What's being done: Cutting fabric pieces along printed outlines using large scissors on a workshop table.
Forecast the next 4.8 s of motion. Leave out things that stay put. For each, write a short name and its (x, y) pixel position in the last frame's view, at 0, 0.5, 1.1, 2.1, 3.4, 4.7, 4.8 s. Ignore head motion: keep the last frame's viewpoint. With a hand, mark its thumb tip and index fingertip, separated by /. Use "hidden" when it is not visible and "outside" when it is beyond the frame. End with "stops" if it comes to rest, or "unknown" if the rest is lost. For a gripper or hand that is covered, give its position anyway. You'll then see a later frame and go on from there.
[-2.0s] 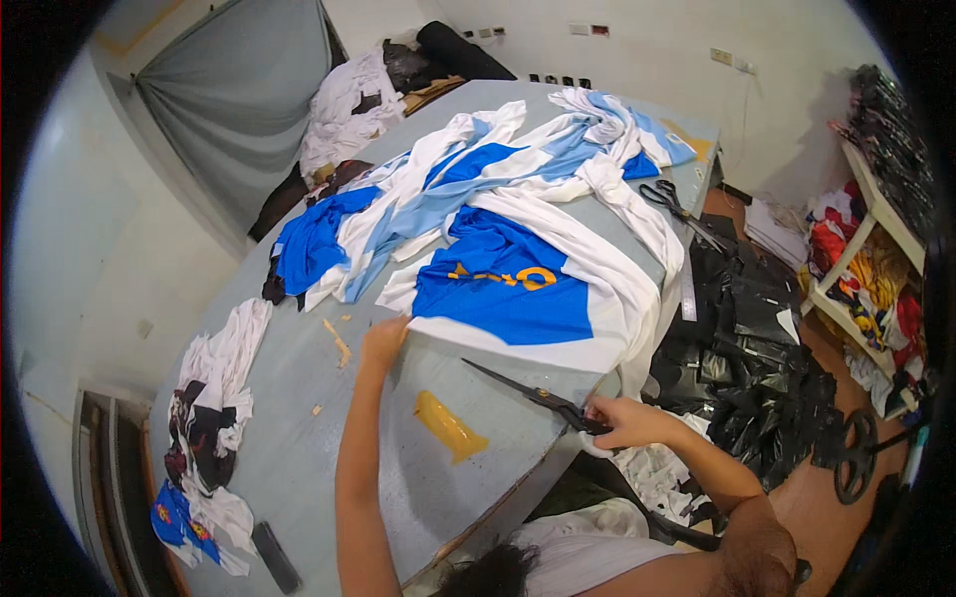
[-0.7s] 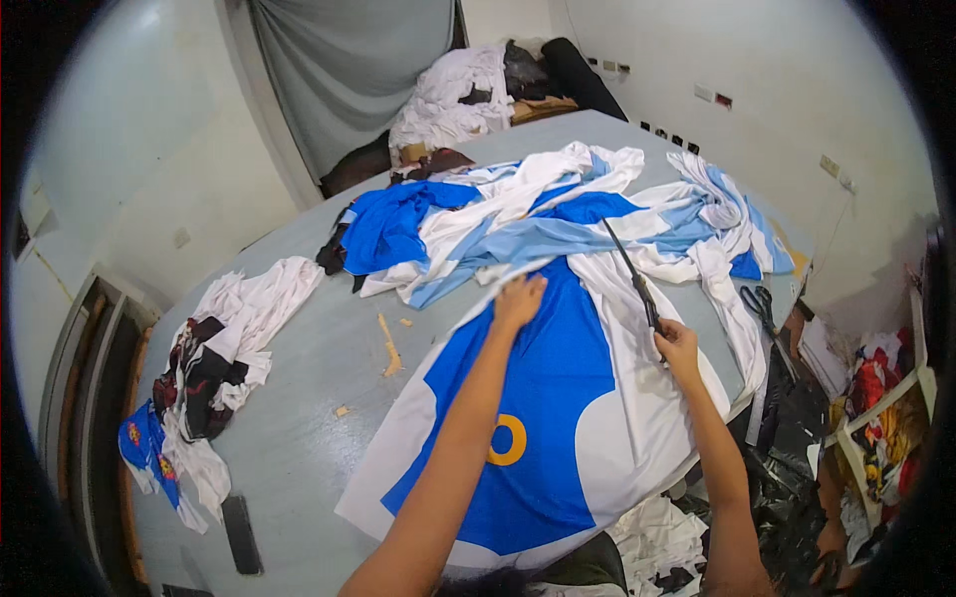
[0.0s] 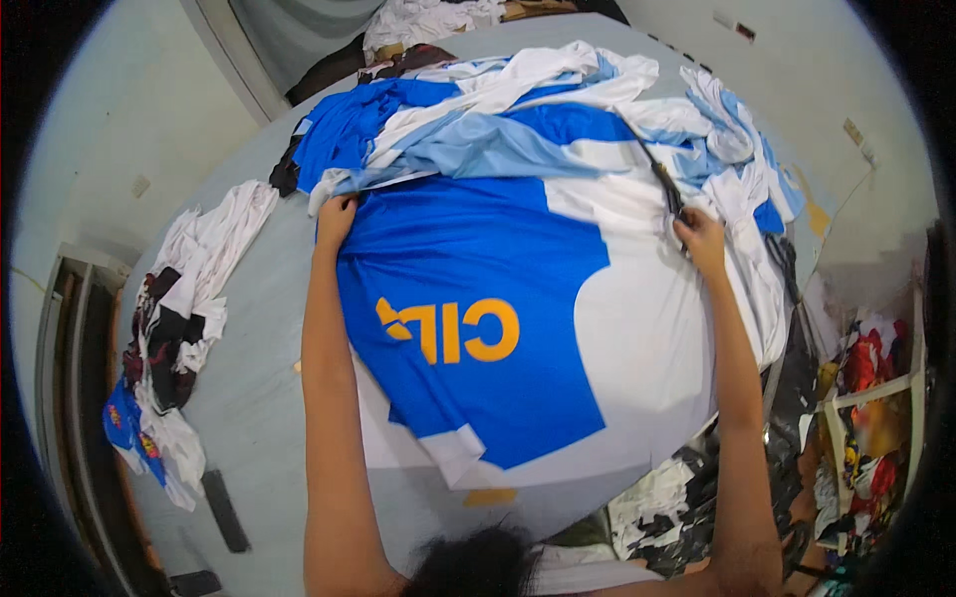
large black tailor's scissors: (668, 188) (714, 269) (658, 575) (625, 554) (623, 553) (626, 546) (628, 543)
left hand: (357, 195)/(356, 195) (520, 478)/(536, 440) (595, 443)/(609, 413) (589, 580)/(616, 566) outside outside outside
right hand: (672, 222)/(679, 212) (740, 300)/(718, 315) outside outside outside outside/(623, 595) outside/(622, 592)

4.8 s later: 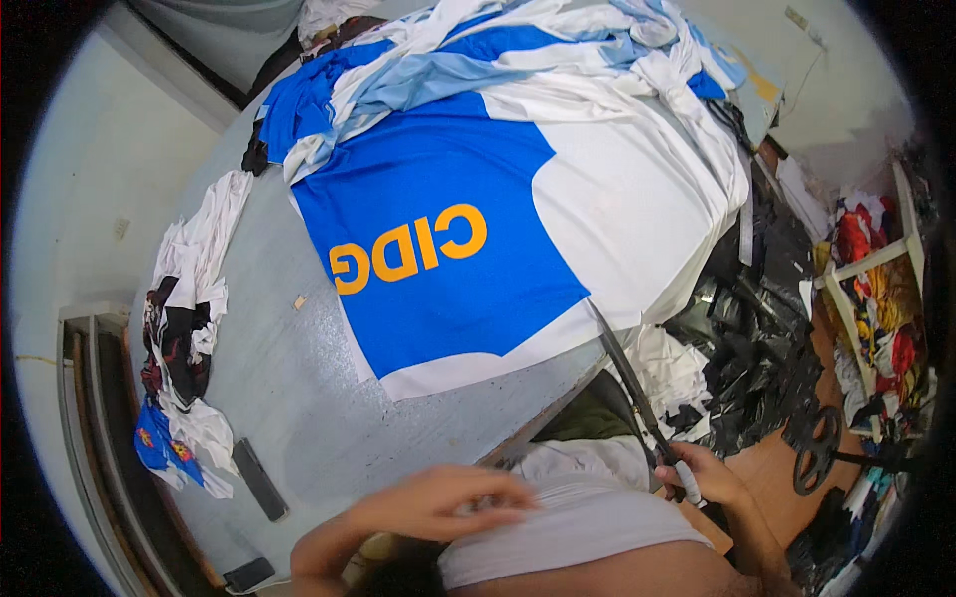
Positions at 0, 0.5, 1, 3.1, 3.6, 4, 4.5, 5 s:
large black tailor's scissors: (644, 410) (645, 416) (647, 417) (657, 421) (661, 416) (662, 406) (649, 376) (651, 364)
left hand: (504, 546)/(517, 538) (477, 576)/(465, 561) (598, 564)/(597, 556) (571, 291)/(572, 276) (583, 339)/(563, 271) (586, 339)/(547, 263) (587, 343)/(543, 261) unknown
right hand: (654, 475)/(654, 468) (655, 476)/(656, 468) (658, 475)/(651, 456) (667, 486)/(667, 479) (658, 470)/(673, 468) (661, 460)/(674, 464) (649, 431)/(664, 439) (656, 423)/(675, 430)

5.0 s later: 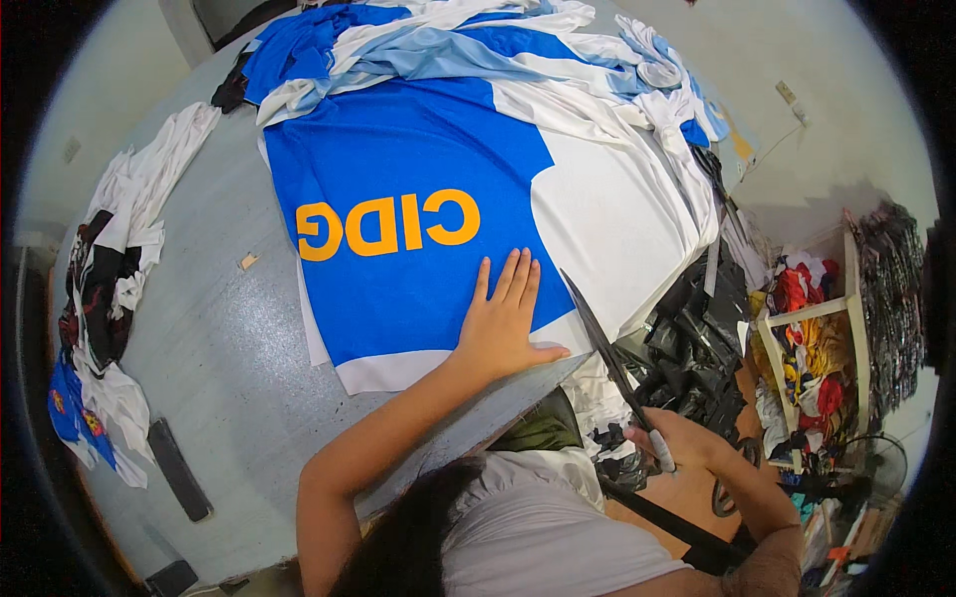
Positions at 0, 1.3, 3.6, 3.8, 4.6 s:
large black tailor's scissors: (618, 376) (599, 342) (572, 277) (560, 254) (559, 268)
blue and white fabric printed CIDG: hidden (461, 205) (448, 186) stops
right hand: (624, 431)/(636, 440) (604, 399)/(622, 414) (606, 309)/(598, 295) (583, 261)/(574, 248) (490, 304)/(480, 298)

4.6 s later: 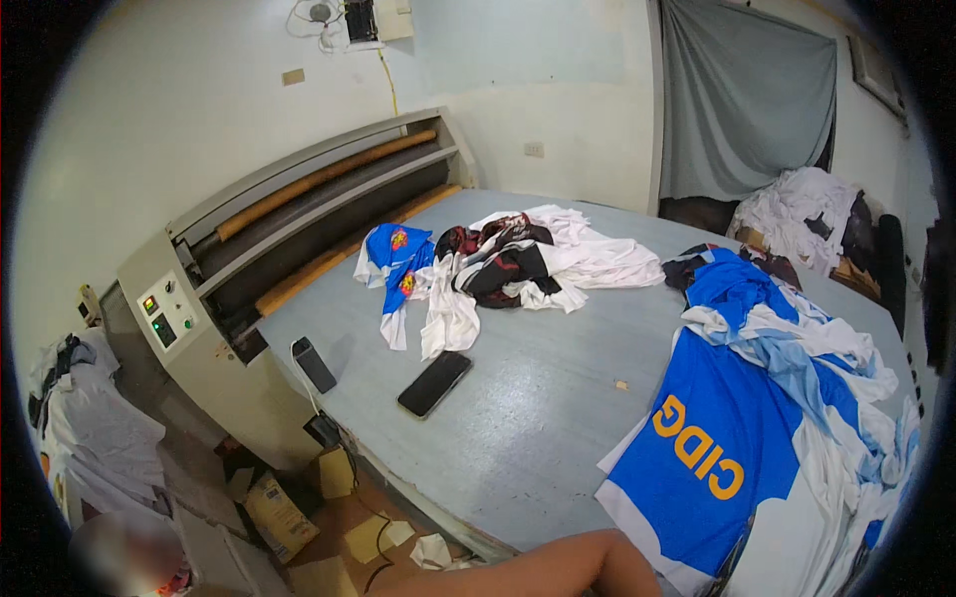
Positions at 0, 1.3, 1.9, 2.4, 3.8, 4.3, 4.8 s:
large black tailor's scissors: (733, 555) (717, 580) (717, 576) (709, 592) (686, 596) outside (699, 580)
blue and white fabric printed CIDG: (747, 451) (747, 451) (747, 451) (747, 451) (734, 469) (729, 469) (726, 467)
right hand: (686, 540)/(683, 534) (747, 547)/(731, 553) outside outside outside outside (665, 596)/outside

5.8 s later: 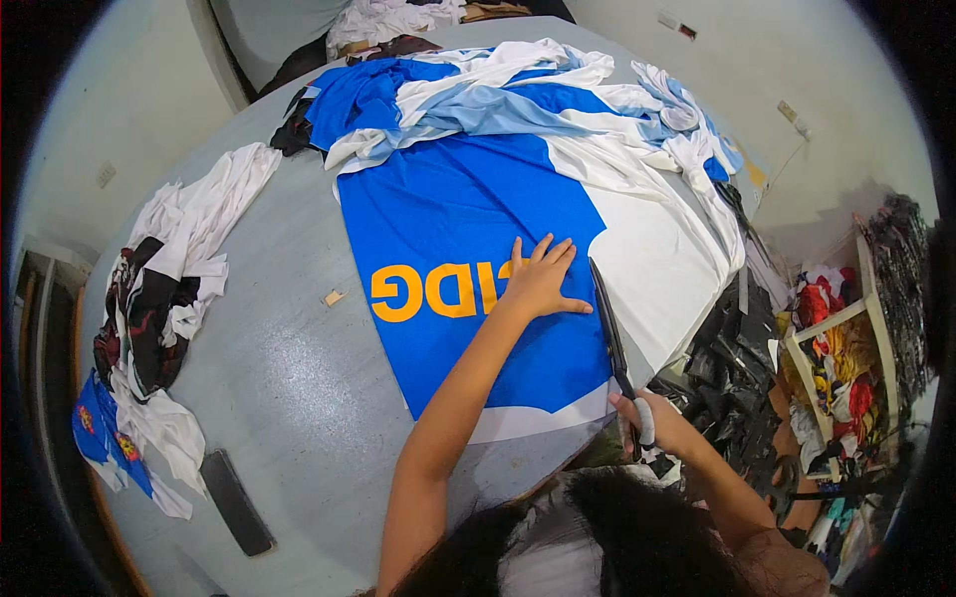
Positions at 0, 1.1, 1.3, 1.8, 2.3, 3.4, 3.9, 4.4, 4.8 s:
large black tailor's scissors: (615, 352) (600, 331) (595, 325) (589, 330) (589, 334) (580, 340) (574, 329) (565, 328) (563, 326)
right hand: (612, 395)/(619, 418) (601, 354)/(596, 403) (596, 352)/(592, 393) (588, 352)/(583, 384) (594, 349)/(583, 399) (568, 367)/(560, 397) (556, 356)/(553, 383) (550, 347)/(546, 372) (548, 335)/(541, 361)

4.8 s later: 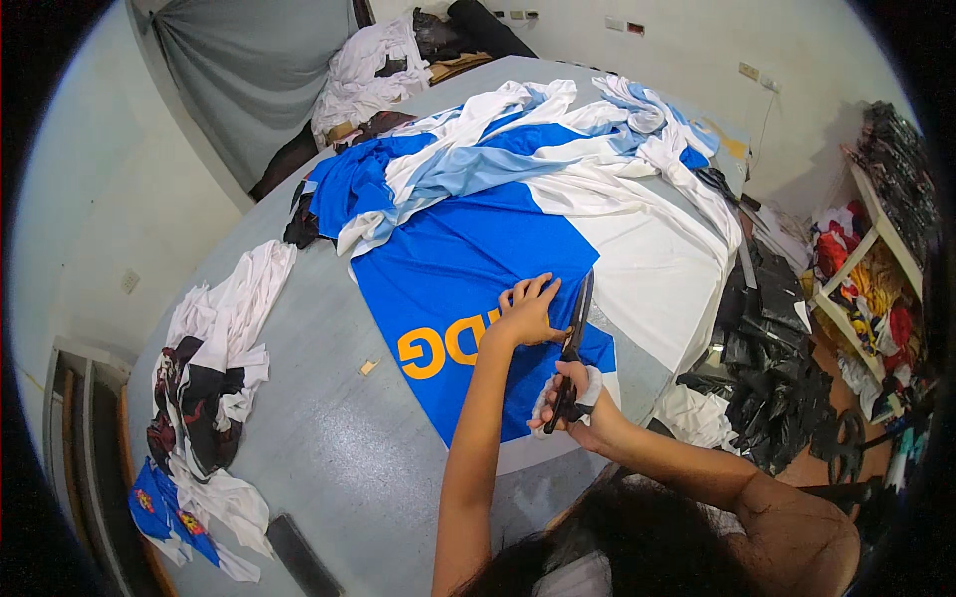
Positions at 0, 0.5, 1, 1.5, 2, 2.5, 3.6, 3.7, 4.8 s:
large black tailor's scissors: (572, 349) (568, 340) (565, 329) (566, 321) (568, 316) (570, 311) (655, 352) (657, 355) (700, 348)
blue and white fabric printed CIDG: (517, 293) (516, 292) (515, 291) (516, 289) (517, 288) (517, 288) (510, 304) (509, 309) (519, 319)
left hand: (564, 344)/(554, 282) (560, 344)/(556, 283) (550, 340)/(555, 283) (543, 329)/(555, 282) (545, 324)/(557, 284) (547, 325)/(556, 284) (412, 310)/(385, 300) (408, 320)/(379, 310) (332, 354)/(342, 350)
right hand: (560, 361)/(560, 386) (551, 355)/(548, 376) (552, 340)/(550, 361) (552, 328)/(548, 353) (553, 323)/(551, 346) (554, 318)/(551, 341) (667, 379)/(672, 404) (674, 386)/(680, 409) (723, 386)/(724, 394)

